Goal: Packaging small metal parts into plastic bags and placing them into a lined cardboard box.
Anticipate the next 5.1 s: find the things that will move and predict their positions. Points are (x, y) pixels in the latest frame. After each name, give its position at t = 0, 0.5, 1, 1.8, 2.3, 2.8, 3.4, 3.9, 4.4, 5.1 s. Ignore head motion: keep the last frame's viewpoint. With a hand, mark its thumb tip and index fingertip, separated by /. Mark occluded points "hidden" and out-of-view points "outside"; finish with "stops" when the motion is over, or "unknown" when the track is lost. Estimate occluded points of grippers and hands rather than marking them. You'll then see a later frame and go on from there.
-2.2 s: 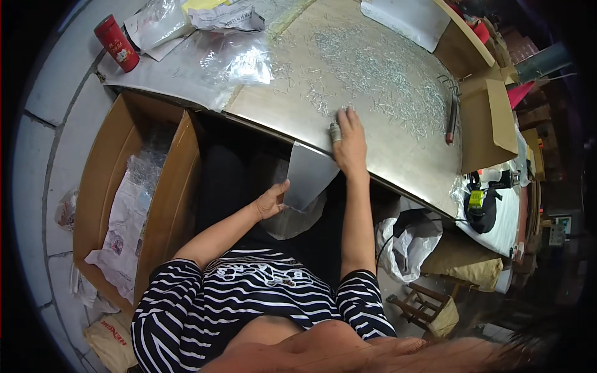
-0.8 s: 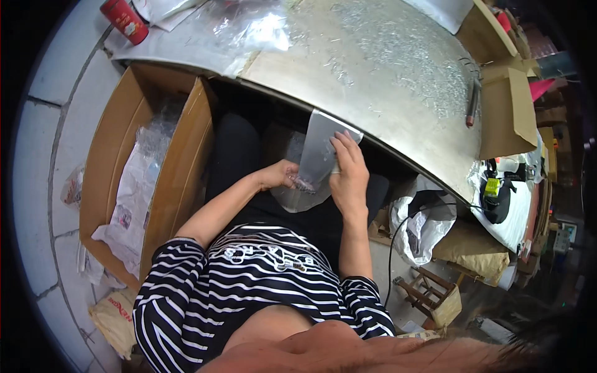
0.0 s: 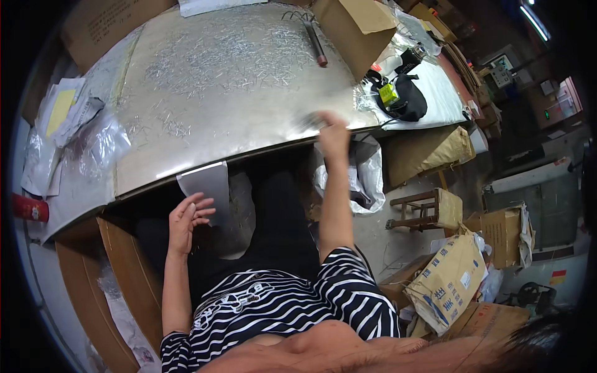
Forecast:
small clear plastic bag: (309, 121) (357, 99) stops
small clear plastic bag: hidden hidden (139, 170) (223, 253) (221, 223) (221, 223) (220, 228) (224, 232) (218, 238) (334, 116)
left hand: (193, 203)/(202, 194) (143, 194)/(143, 190) (157, 187)/(150, 175) (220, 238)/(220, 237) (215, 218)/(208, 210) (190, 212)/(219, 209) (211, 222)/(227, 214) (223, 241)/(227, 224) (230, 240)/(230, 225) (206, 217)/(219, 212)
right hand: (315, 119)/(311, 114) (320, 86)/(320, 75) (211, 101)/(214, 84) (233, 241)/(232, 240) (252, 159)/(247, 154) (208, 160)/(196, 142) (235, 185)/(227, 173) (214, 195)/(201, 182) (232, 234)/(217, 230) (344, 111)/(345, 110)

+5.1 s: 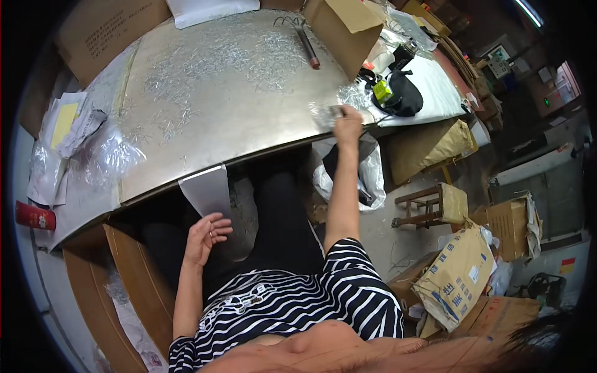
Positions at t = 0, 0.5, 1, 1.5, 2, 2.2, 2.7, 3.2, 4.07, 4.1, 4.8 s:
small clear plastic bag: (326, 115) (341, 99) (341, 99) (341, 99) (341, 99) (341, 99) (341, 99) (341, 99) (341, 99) (341, 99) hidden
small clear plastic bag: hidden hidden (146, 187) (206, 218) (219, 229) (213, 226) (219, 232) (220, 232) (230, 236) (229, 235) (341, 99)
left hand: (208, 221)/(220, 216) (149, 209)/(154, 204) (161, 194)/(157, 183) (202, 204)/(202, 204) (218, 229)/(211, 224) (213, 218)/(208, 209) (200, 211)/(221, 209) (201, 219)/(228, 210) (224, 219)/(237, 220) (225, 217)/(238, 218) (197, 221)/(210, 217)
right hand: (336, 110)/(337, 108) (253, 116)/(250, 104) (193, 112)/(186, 103) (211, 199)/(206, 186) (251, 164)/(247, 165) (271, 83)/(279, 72) (196, 149)/(186, 132) (236, 199)/(223, 192) (237, 218)/(231, 211) (239, 222)/(232, 215) (350, 100)/(350, 90)

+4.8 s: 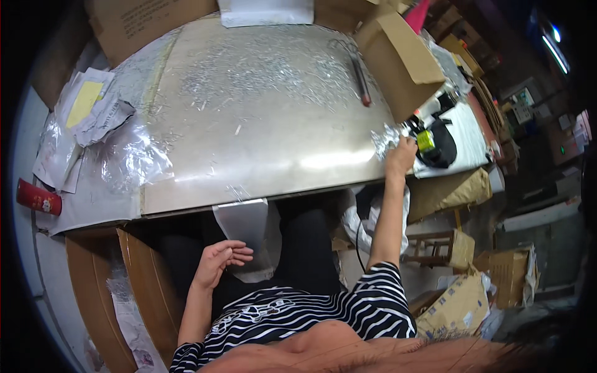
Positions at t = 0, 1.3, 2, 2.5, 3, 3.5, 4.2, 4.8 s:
small clear plastic bag: (386, 141) (386, 166) (386, 166) (386, 166) (386, 166) (386, 166) hidden hidden
small clear plastic bag: hidden (245, 278) (251, 257) (252, 259) (247, 261) (258, 267) (388, 144) (384, 151)
left hand: (230, 248)/(242, 245) (242, 256)/(240, 252) (238, 237)/(254, 238) (241, 253)/(256, 244) (259, 264)/(257, 252) (249, 245)/(266, 247) (233, 246)/(248, 242) (182, 196)/(169, 174)
right hand: (398, 147)/(399, 137) (255, 262)/(250, 257) (246, 195)/(232, 174) (279, 240)/(267, 229) (258, 260)/(247, 251) (266, 252)/(261, 240) (392, 153)/(391, 150) (233, 105)/(229, 87)

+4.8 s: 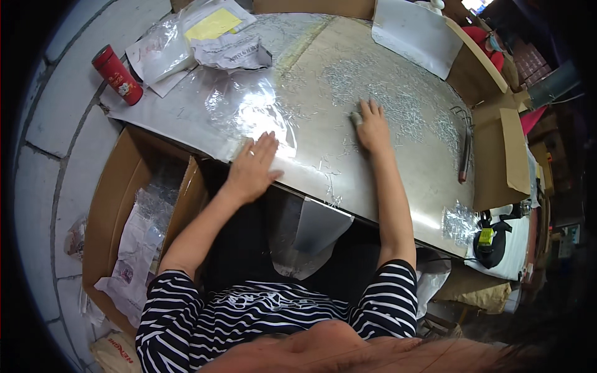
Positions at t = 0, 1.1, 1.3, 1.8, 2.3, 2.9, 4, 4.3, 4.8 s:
small clear plastic bag: (270, 133) (307, 252) (307, 243) (299, 244) (297, 262) (294, 267) (449, 218) (458, 222) (458, 222)
left hand: (276, 168)/(275, 142) (292, 250)/(291, 238) (298, 235)/(300, 218) (280, 215)/(296, 239) (300, 263)/(308, 251) (290, 241)/(307, 251) (295, 238)/(305, 239) (283, 222)/(294, 220) (289, 225)/(299, 223)
right hand: (359, 117)/(363, 100) (331, 246)/(330, 241) (385, 182)/(392, 172) (338, 222)/(335, 204) (310, 265)/(302, 253) (322, 250)/(324, 237) (448, 224)/(457, 211) (442, 191)/(449, 173) (394, 142)/(407, 131)

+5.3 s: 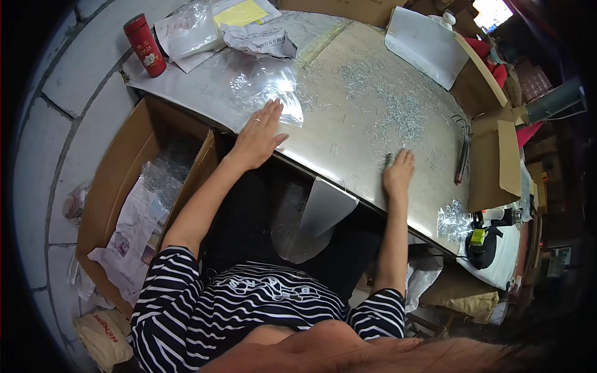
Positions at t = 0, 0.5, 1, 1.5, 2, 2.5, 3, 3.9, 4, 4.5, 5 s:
small clear plastic bag: (283, 108) (294, 149) (297, 247) (307, 224) (305, 233) (299, 241) (322, 233) (447, 219) stops
small clear plastic bag: hidden hidden hidden hidden hidden hidden hidden (281, 96) (293, 120) (304, 164) (297, 247)
left hand: (284, 133)/(279, 106) (295, 149)/(292, 151) (292, 241)/(289, 235) (307, 212)/(308, 204) (298, 203)/(317, 226) (300, 244)/(306, 237) (304, 215)/(317, 216) (280, 130)/(277, 107) (289, 154)/(289, 126) (299, 158)/(297, 158) (291, 242)/(288, 236)
right hand: (392, 157)/(406, 150) (370, 177)/(378, 162) (308, 250)/(307, 245) (371, 156)/(381, 144) (350, 223)/(348, 209) (309, 245)/(303, 233) (339, 233)/(339, 229) (397, 136)/(397, 125) (387, 136)/(385, 123) (376, 179)/(378, 162) (305, 253)/(305, 249)

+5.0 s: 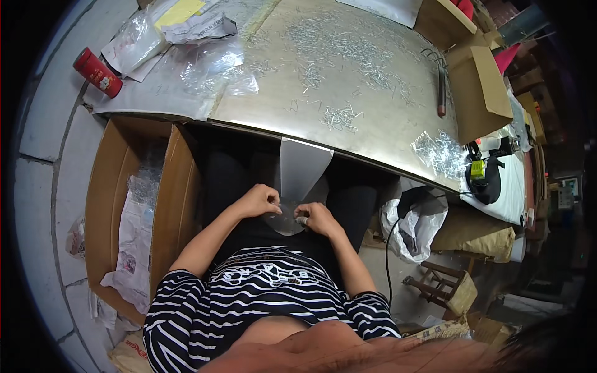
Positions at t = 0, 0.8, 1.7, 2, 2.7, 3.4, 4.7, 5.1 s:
small clear plastic bag: (287, 216) (292, 188) (292, 204) (287, 219) (415, 164) (446, 147) (446, 158) (446, 158)
small clear plastic bag: hidden hidden hidden hidden hidden hidden (292, 151) (286, 214)
left hand: (279, 212)/(275, 207) (292, 182)/(293, 181) (291, 215)/(299, 203) (288, 223)/(298, 209) (292, 197)/(299, 198) (292, 203)/(300, 205) (273, 133)/(270, 134) (286, 200)/(286, 199)
right hand: (297, 221)/(296, 217) (336, 98)/(336, 86) (304, 204)/(296, 189) (306, 196)/(304, 188) (410, 162)/(411, 149) (433, 155)/(445, 144) (325, 132)/(331, 119) (294, 206)/(293, 201)

